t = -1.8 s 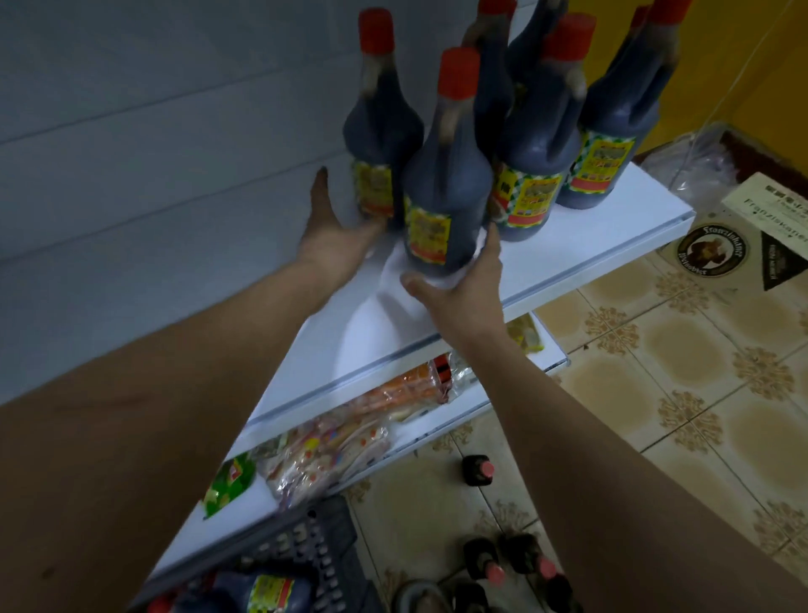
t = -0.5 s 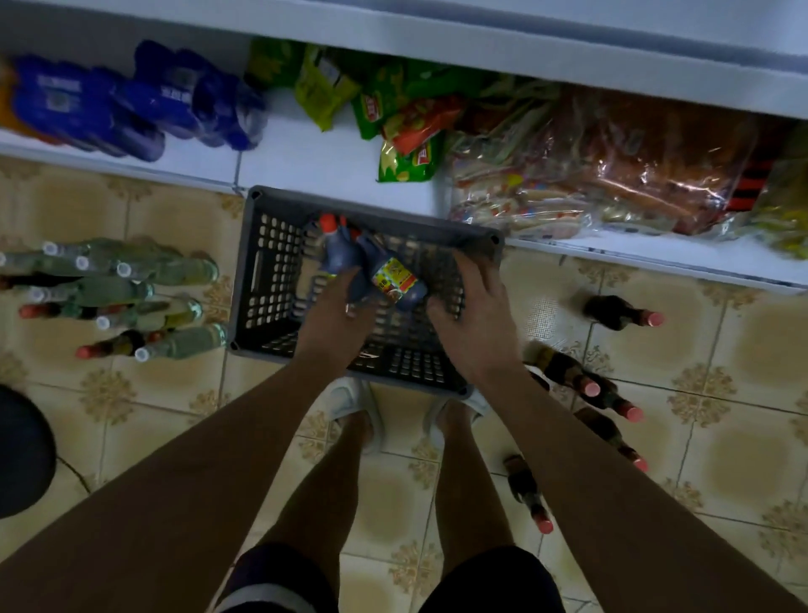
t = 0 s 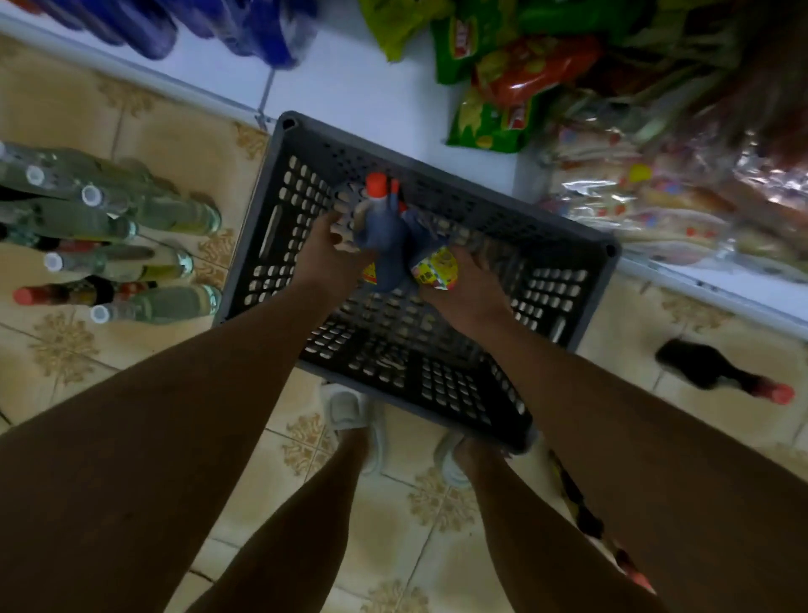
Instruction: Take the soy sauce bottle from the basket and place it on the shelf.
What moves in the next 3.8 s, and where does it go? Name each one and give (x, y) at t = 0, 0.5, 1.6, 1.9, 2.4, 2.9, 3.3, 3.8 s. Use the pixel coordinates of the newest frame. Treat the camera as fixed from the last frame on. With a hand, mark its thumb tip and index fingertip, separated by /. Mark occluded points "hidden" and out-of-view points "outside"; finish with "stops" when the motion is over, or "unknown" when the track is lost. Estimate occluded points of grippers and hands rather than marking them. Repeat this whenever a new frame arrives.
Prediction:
large soy sauce jug with red cap: (383, 238) (382, 230) (373, 240) (417, 218) hidden hidden hidden hidden
large soy sauce jug with red cap: (429, 257) (429, 244) (493, 274) (664, 301) hidden hidden hidden hidden
left hand: (369, 254)/(345, 220) (410, 250)/(361, 216) (401, 293)/(359, 194) (464, 293)/(447, 161) unknown
right hand: (420, 286)/(446, 249) (405, 278)/(440, 231) (456, 318)/(523, 256) (613, 389)/(792, 268) unknown

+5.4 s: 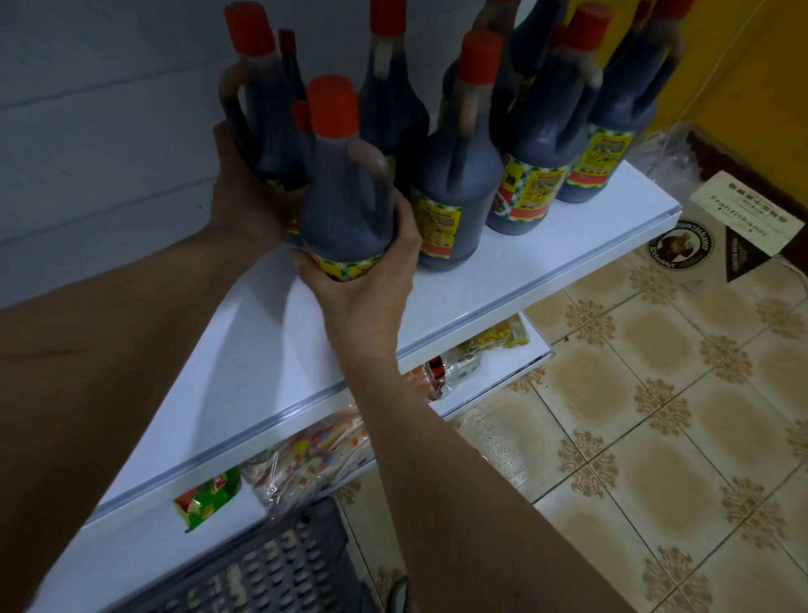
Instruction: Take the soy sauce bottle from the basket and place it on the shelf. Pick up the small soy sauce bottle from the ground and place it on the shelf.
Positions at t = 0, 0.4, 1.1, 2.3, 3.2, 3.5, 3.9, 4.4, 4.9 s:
large soy sauce jug with red cap: (271, 129) (267, 161) stops
large soy sauce jug with red cap: (343, 202) (347, 229) stops
left hand: (276, 122)/(271, 139) (266, 293)/(210, 256) unknown
right hand: (298, 253)/(394, 193) (363, 370)/(436, 296) unknown

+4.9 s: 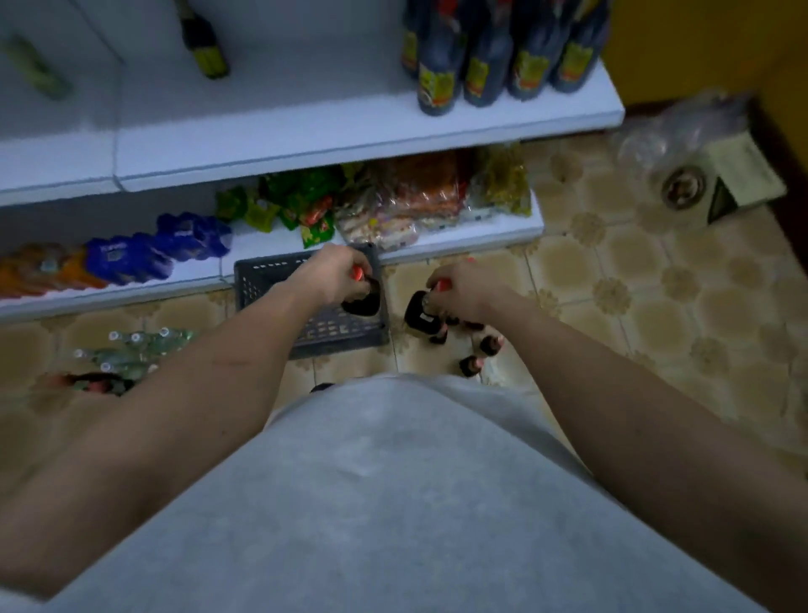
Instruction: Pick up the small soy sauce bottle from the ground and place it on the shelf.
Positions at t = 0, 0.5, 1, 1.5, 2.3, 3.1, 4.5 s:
small dark bottle with red cap: (361, 293) (269, 254) (181, 172) (140, 90) (193, 83) stops
small dark bottle with red cap: (425, 310) (366, 238) (291, 148) (228, 62) (237, 47) (245, 37) (243, 23)
left hand: (366, 284)/(363, 271) (258, 222)/(250, 209) (160, 117)/(148, 110) (123, 48)/(114, 43) (182, 40)/(176, 36) (185, 40)/(183, 24) (237, 111)/(232, 106)
right hand: (431, 289)/(432, 283) (357, 199)/(370, 182) (266, 75)/(280, 66) outside outside outside (259, 114)/(289, 116)

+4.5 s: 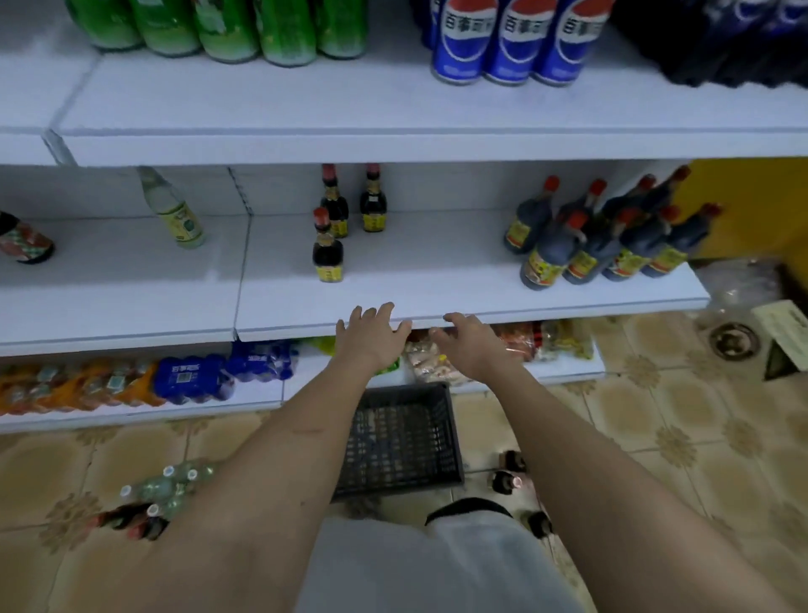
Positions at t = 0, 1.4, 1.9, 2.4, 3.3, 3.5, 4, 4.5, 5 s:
small dark bottle with red cap: (505, 482) (505, 482) (505, 482) (506, 479) (503, 384) (457, 359) (344, 336) (319, 307) (329, 287)
small dark bottle with red cap: (540, 523) (540, 523) (540, 523) (547, 522) (563, 417) (523, 384) (442, 352) (424, 320) (410, 281)
left hand: (407, 319)/(390, 303) (601, 501)/(580, 482) (512, 498)/(512, 477) (513, 480)/(512, 473) (529, 355)/(509, 355) (475, 326)/(455, 326) (355, 295)/(338, 294) (325, 269)/(308, 267) (335, 259)/(320, 255)
right hand: (432, 328)/(445, 318) (631, 534)/(632, 537) (551, 534)/(566, 534) (555, 520)/(559, 518) (587, 376)/(582, 379) (534, 346)/(535, 353) (446, 308)/(453, 307) (424, 279)/(426, 276) (413, 251)/(413, 247)

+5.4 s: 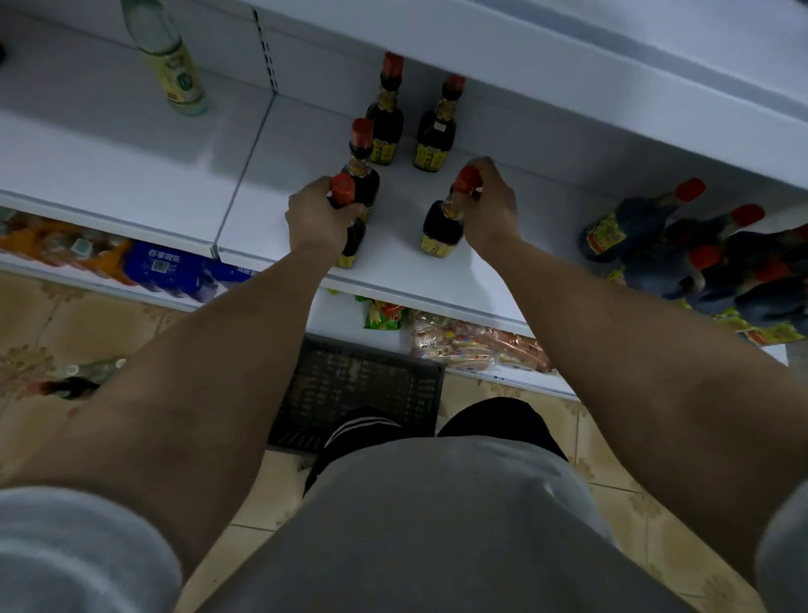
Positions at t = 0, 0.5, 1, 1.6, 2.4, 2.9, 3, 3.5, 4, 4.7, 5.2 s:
small dark bottle with red cap: (444, 222) (429, 199) stops
small dark bottle with red cap: (488, 463) (488, 463) (488, 463) (488, 463) (488, 463) (488, 463) (488, 463) (488, 463) (488, 463) (492, 464) (542, 507)
small dark bottle with red cap: (512, 480) (512, 480) (512, 480) (512, 480) (512, 480) (512, 480) (512, 480) (512, 480) (512, 480) (511, 477) (587, 527)
left hand: (360, 209)/(344, 194) (366, 202)/(348, 186) (373, 198)/(343, 185) (408, 241)/(368, 247) (543, 403)/(496, 377) (600, 504)/(560, 454) (600, 516)/(559, 470) (595, 553)/(566, 531) (511, 498)/(500, 469) (502, 470)/(502, 472) (560, 515)/(565, 522)
right hand: (465, 200)/(461, 184) (451, 168)/(451, 159) (436, 174)/(479, 149) (449, 226)/(453, 230) (539, 456)/(539, 446) (584, 562)/(564, 550) (575, 574)/(555, 563) (600, 583)/(586, 575) (533, 504)/(544, 504) (526, 481)/(521, 478) (614, 541)/(614, 550)

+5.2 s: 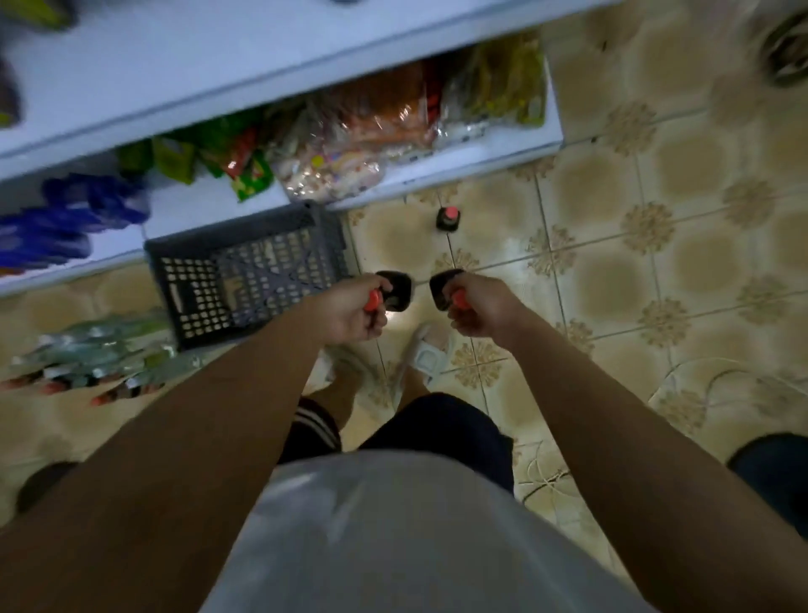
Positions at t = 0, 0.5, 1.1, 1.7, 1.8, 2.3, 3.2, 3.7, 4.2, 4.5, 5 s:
small dark bottle with red cap: (390, 292) (212, 278) outside outside outside outside (44, 60) (16, 49) outside outside outside
small dark bottle with red cap: (447, 291) (281, 271) (65, 147) outside outside outside outside outside outside stops
left hand: (387, 291)/(387, 295) (177, 279)/(169, 286) outside outside outside outside outside outside outside outside (62, 129)/(84, 143)
right hand: (446, 291)/(448, 300) (266, 248)/(256, 262) outside outside outside outside outside outside outside outside (47, 125)/(145, 121)

